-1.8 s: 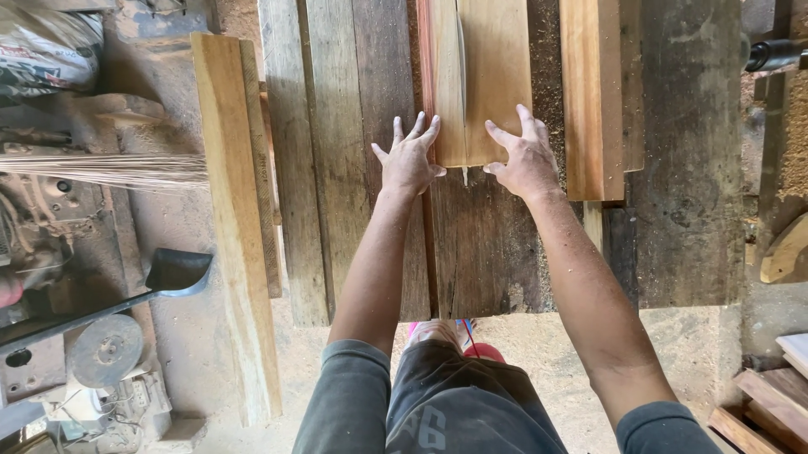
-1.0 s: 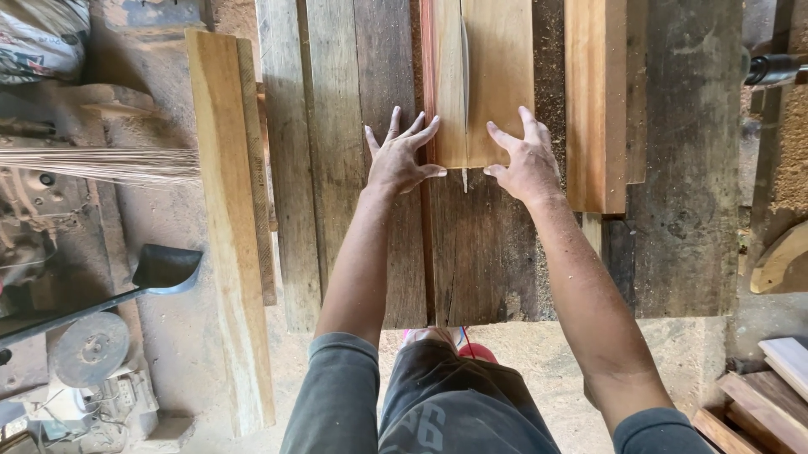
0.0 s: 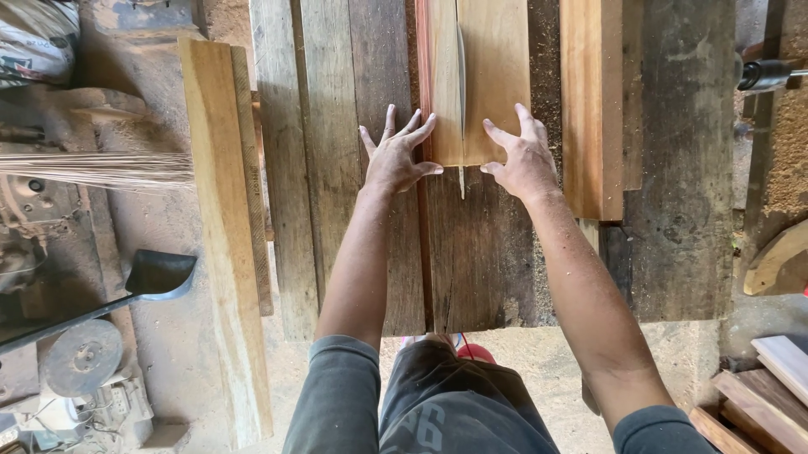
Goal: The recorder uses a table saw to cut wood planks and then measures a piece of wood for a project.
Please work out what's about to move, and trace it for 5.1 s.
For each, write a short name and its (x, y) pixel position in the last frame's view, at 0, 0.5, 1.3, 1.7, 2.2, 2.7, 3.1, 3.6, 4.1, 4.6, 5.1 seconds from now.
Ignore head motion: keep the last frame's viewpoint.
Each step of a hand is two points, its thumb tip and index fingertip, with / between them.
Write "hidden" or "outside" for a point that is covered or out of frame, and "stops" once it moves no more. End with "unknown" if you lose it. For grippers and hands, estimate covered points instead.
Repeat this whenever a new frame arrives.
narrow wood strip with reddish edge: (438, 78) (438, 79) (438, 76) (439, 78) (438, 74) (438, 68) (438, 58) (399, 4) outside outside (249, 7)
wide pale wood plank: (495, 78) (495, 77) (497, 71) (498, 72) (501, 70) (505, 66) (508, 62) outside outside stops
left hand: (441, 178)/(437, 116) (440, 177)/(436, 114) (440, 174)/(437, 111) (441, 174)/(435, 110) (442, 172)/(436, 108) (442, 170)/(437, 107) (443, 161)/(434, 101) (411, 116)/(383, 80) (402, 100)/(356, 75) (388, 175)/(345, 171) (361, 245)/(362, 209)
right hand: (483, 173)/(487, 127) (482, 172)/(487, 125) (482, 170)/(486, 123) (483, 169)/(486, 122) (483, 168)/(487, 120) (485, 167)/(488, 118) (490, 165)/(492, 118) (529, 144)/(530, 109) (532, 251)/(546, 224) (516, 294)/(521, 271) (506, 323)/(511, 301)

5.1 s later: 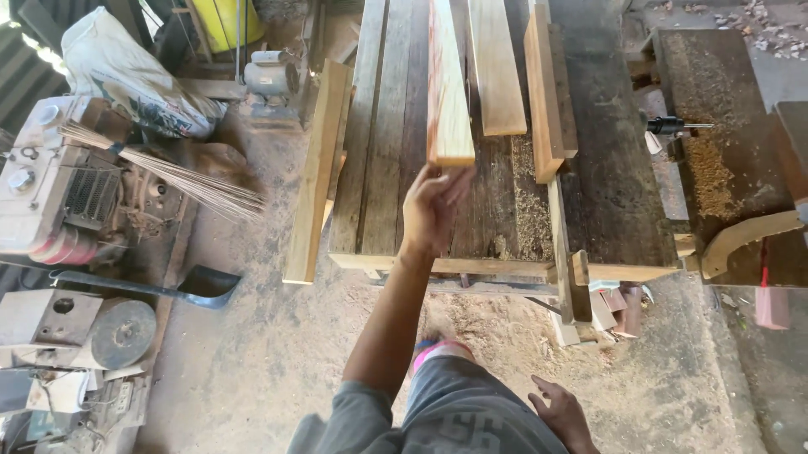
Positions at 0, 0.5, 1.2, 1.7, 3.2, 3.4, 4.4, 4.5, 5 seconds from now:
narrow wood strip with reddish edge: (447, 73) (434, 65) (400, 63) (408, 69) (461, 179) (456, 175) (503, 151) (514, 152) (556, 133)
left hand: (450, 182)/(454, 166) (440, 153)/(435, 124) (376, 155)/(379, 147) (416, 139)/(403, 104) (464, 267)/(462, 248) (470, 242)/(465, 216) (508, 195)/(516, 192) (526, 205)/(528, 199) (536, 268)/(530, 250)
right hand: (530, 396)/(535, 378) (512, 403)/(521, 388) (508, 409)/(517, 396) (506, 401)/(515, 387) (496, 320)/(508, 303) (504, 338)/(512, 321) (520, 345)/(532, 328) (521, 344)/(529, 324) (519, 333)/(541, 312)

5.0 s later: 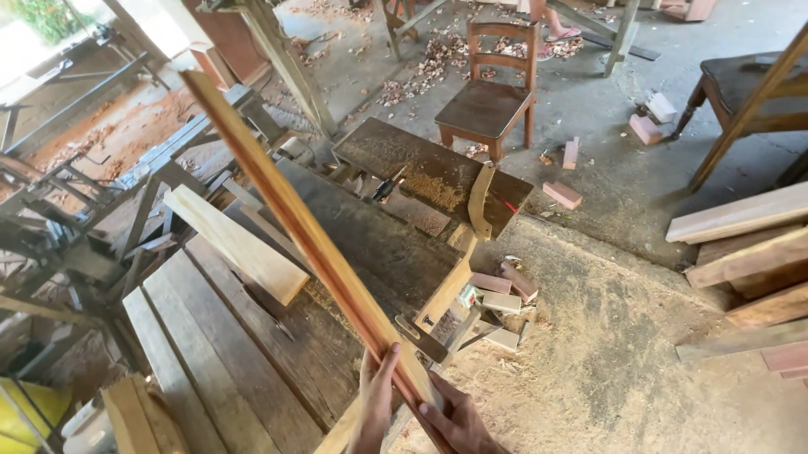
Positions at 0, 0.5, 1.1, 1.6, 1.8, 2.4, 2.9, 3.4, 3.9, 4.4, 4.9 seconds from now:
narrow wood strip with reddish edge: (322, 259) (374, 229) (308, 265) (308, 279) (322, 296) (355, 303) (385, 311) (438, 293) (440, 300) (433, 301) (467, 317)
plywood crosscut sled with wooden fence: (141, 419) (141, 419) (141, 419) outside outside (202, 449) (226, 427) (236, 443) outside outside outside
left hand: (393, 348)/(386, 337) (401, 401)/(398, 384) (303, 402)/(296, 384) (203, 388)/(188, 388) (197, 391)/(184, 391) (230, 414)/(215, 419) (244, 410)/(245, 408) (241, 371)/(242, 376) outside outside (8, 443)/outside
right hand: (422, 407)/(429, 373) (435, 385)/(445, 348) (384, 382)/(345, 373) (385, 393)/(342, 382) (395, 406)/(350, 392) (415, 405)/(374, 391) (436, 401)/(399, 394) (487, 416)/(482, 405) (494, 399)/(501, 393) (476, 395)/(499, 395) (507, 411)/(531, 411)

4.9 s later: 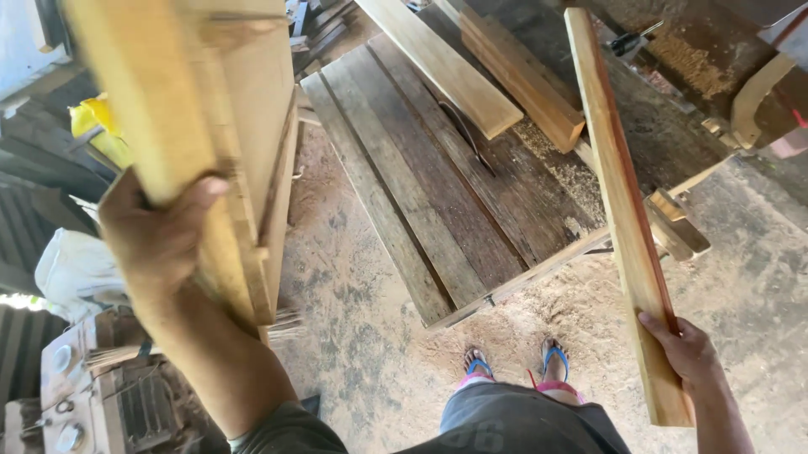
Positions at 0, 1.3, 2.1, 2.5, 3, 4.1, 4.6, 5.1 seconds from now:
narrow wood strip with reddish edge: (624, 214) (644, 194) (642, 206) (636, 208) (632, 208) (410, 212) (364, 327) (367, 323)
plywood crosscut sled with wooden fence: (215, 139) (402, 173) (411, 182) (412, 196) (409, 189) (396, 167) stops
left hand: (218, 178)/(187, 157) (477, 309)/(474, 290) (474, 270)/(465, 245) (486, 309)/(477, 286) (479, 297)/(470, 274) (351, 258)/(332, 285) (324, 335)/(298, 352) (450, 328)/(415, 268)
right hand: (643, 319)/(657, 327) (671, 322)/(675, 324) (666, 321)/(673, 326) (665, 325)/(670, 329) (652, 325)/(660, 329) (533, 296)/(564, 256) (485, 314)/(483, 249) (473, 324)/(470, 267)

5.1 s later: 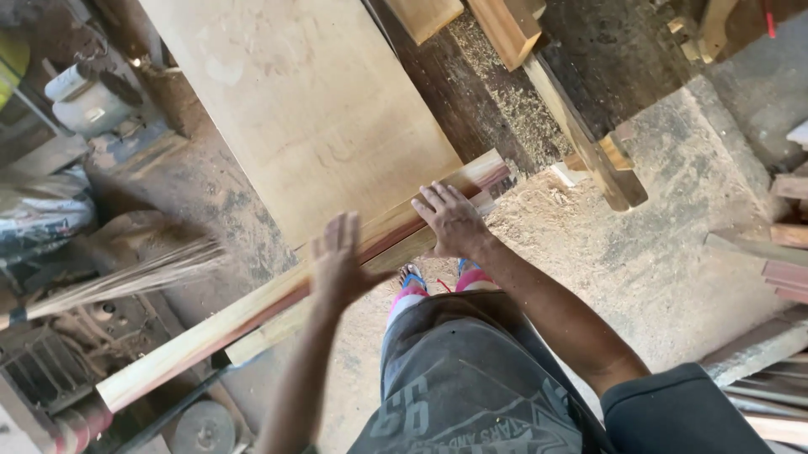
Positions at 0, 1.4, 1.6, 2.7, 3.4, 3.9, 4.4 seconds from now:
narrow wood strip with reddish edge: (307, 277) (265, 205) (261, 206) (260, 198) (261, 196) (272, 216) (407, 68)
plywood crosscut sled with wooden fence: (309, 113) (307, 39) (303, 34) (307, 12) (299, 8) outside outside
left hand: (400, 274)/(354, 210) (381, 190)/(336, 145) (375, 194)/(341, 139) (372, 191)/(341, 138) (340, 174)/(312, 142) (245, 231)/(223, 248) (403, 19)/(336, 42)
right hand: (424, 261)/(417, 199) (396, 179)/(385, 133) (395, 180)/(384, 136) (388, 176)/(378, 130) (383, 183)/(384, 132) (408, 189)/(397, 131) (667, 182)/(693, 140)

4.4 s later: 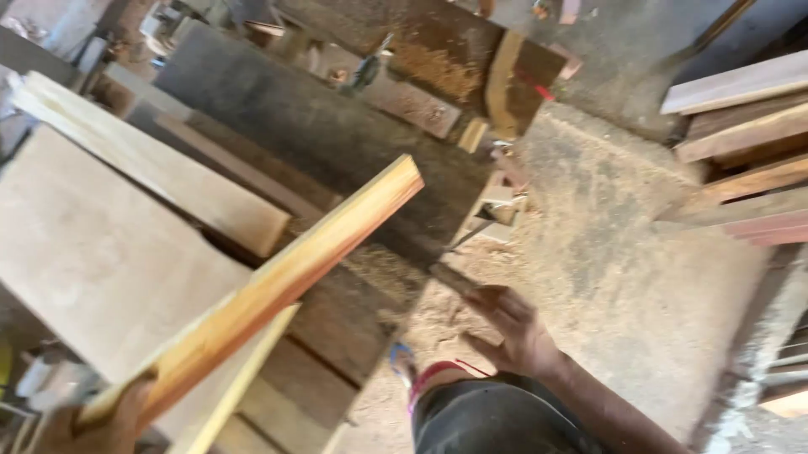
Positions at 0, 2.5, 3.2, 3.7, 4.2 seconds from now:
narrow wood strip with reddish edge: (189, 356) hidden hidden (601, 225) (531, 117)
right hand: (462, 335)/(464, 297) (503, 210)/(493, 209) (626, 216)/(630, 212) (728, 169)/(735, 177) (727, 115)/(745, 121)

